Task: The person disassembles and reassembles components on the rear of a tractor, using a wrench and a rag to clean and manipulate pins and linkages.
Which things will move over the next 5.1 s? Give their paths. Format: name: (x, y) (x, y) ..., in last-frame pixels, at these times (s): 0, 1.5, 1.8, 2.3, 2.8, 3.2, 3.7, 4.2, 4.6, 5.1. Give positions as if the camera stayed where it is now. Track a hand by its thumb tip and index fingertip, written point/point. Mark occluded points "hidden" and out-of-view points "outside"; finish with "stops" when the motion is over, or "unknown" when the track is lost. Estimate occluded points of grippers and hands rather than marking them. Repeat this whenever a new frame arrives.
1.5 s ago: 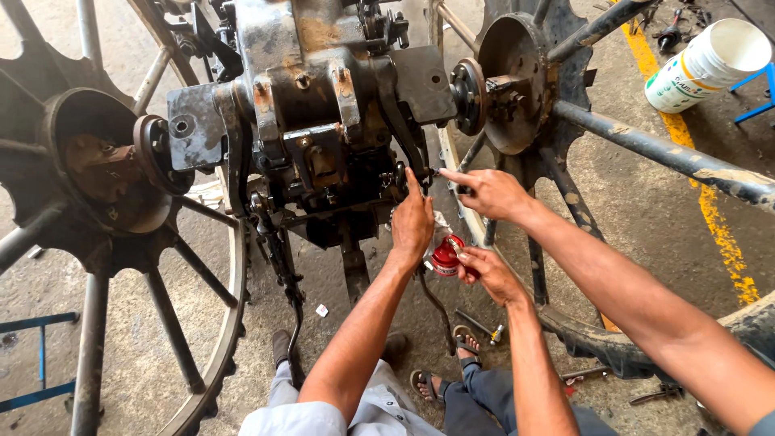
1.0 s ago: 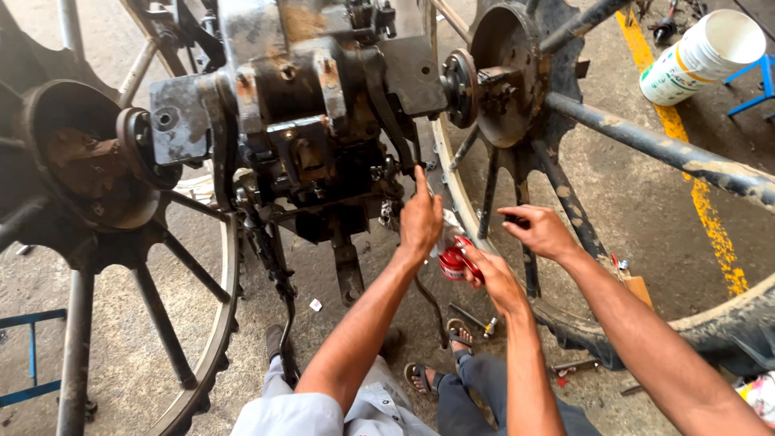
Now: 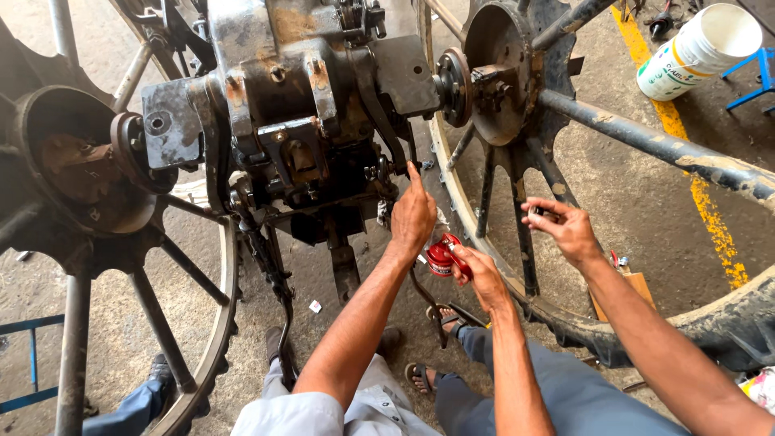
red oil can: (442, 257) (378, 338) (283, 339) (214, 315) (177, 330) (174, 325) (180, 312) (184, 307) stops
grey rag: (438, 223) (378, 303) (285, 294) (232, 267) hidden hidden hidden hidden hidden hidden
left hand: (426, 195)/(405, 162) (364, 278)/(340, 242) (270, 263)/(254, 233) (223, 235)/(211, 206) (222, 237)/(221, 210) (221, 237)/(217, 204) (221, 230)/(223, 201) (224, 230)/(223, 201) (225, 232)/(222, 202) (219, 235)/(219, 206)
right hand: (460, 247)/(451, 262) (389, 330)/(380, 345) (293, 336)/(289, 349) (219, 312)/(212, 320) (189, 312)/(178, 316) (179, 316)/(175, 311) (181, 312)/(177, 306) (177, 311)/(178, 303) (183, 306)/(178, 304) (183, 314)/(182, 312)

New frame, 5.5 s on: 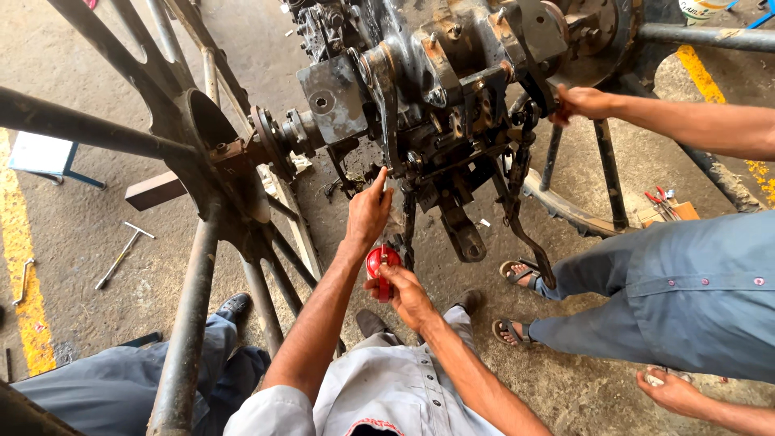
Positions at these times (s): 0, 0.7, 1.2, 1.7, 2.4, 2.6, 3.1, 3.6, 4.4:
red oil can: (383, 263) (416, 264) (427, 271) (497, 345) (594, 369) (610, 420) outside outside outside
grey rag: hidden (420, 220) (422, 212) (425, 310) (404, 407) (414, 435) outside outside outside
left hand: (390, 192)/(382, 166) (412, 187)/(406, 186) (417, 184)/(411, 186) (433, 275)/(425, 275) (390, 380)/(383, 375) (397, 408)/(391, 404) (427, 420)/(426, 411) (476, 431)/(478, 425) outside
right hand: (384, 269)/(373, 269) (412, 265)/(403, 267) (419, 265)/(407, 269) (475, 315)/(466, 331) (527, 319)/(536, 341) (538, 340)/(545, 365) (542, 395)/(531, 404) outside outside

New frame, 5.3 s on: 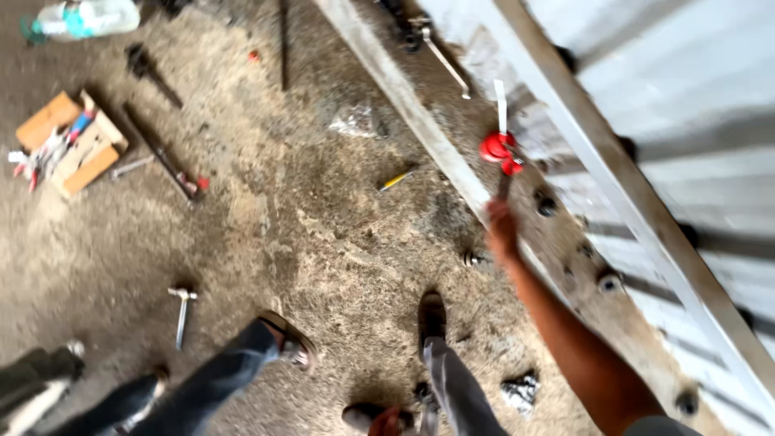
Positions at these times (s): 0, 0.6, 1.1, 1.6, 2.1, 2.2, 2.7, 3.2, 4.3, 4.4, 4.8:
grey rag: (421, 418) (435, 393) (448, 369) (461, 376) outside outside outside outside outside outside outside
small metal nut: hidden hidden hidden (530, 168) hidden hidden hidden outside outside outside hidden
left hand: (379, 396)/(386, 385) (418, 338)/(408, 320) (425, 327)/(429, 325) (442, 349)/(447, 348) (405, 390)/(404, 386) (376, 409)/(377, 403) outside outside outside outside outside
right hand: (492, 203)/(483, 201) (419, 346)/(404, 344) (504, 254)/(503, 253) (518, 192)/(516, 185) (468, 335)/(457, 337) (430, 369)/(422, 376) outside outside outside outside outside

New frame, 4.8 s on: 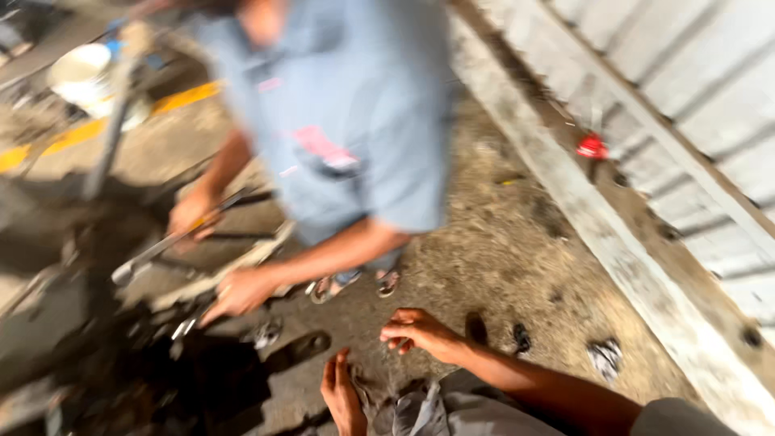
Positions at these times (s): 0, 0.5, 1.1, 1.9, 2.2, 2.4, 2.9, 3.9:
grey rag: (369, 394) (479, 336) (620, 263) (693, 278) (658, 270) (606, 243) (517, 244) outside
left hand: (338, 356)/(347, 349) (478, 277)/(494, 269) (620, 293)/(616, 288) (674, 245)/(676, 256) (674, 247)/(668, 257) (620, 219)/(614, 225) (508, 225)/(508, 222) outside/(325, 431)
right hand: (387, 329)/(389, 335) (497, 255)/(499, 252) (636, 213)/(630, 222) (730, 255)/(726, 261) (722, 243)/(717, 248) (737, 259)/(733, 263) (587, 243)/(575, 243) (380, 364)/(358, 367)

